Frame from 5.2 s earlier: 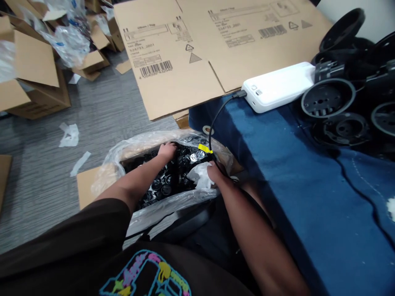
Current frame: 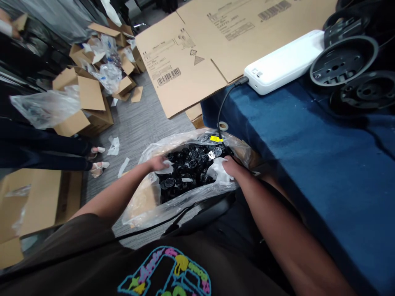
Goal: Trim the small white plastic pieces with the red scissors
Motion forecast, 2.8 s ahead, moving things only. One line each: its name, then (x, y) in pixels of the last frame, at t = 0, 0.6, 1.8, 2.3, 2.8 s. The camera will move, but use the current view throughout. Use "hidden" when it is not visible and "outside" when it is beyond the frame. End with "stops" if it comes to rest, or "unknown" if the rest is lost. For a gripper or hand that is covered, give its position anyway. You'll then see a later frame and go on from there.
white wrapping strip: (165, 168) (169, 172) (169, 175) (165, 174) (160, 173)

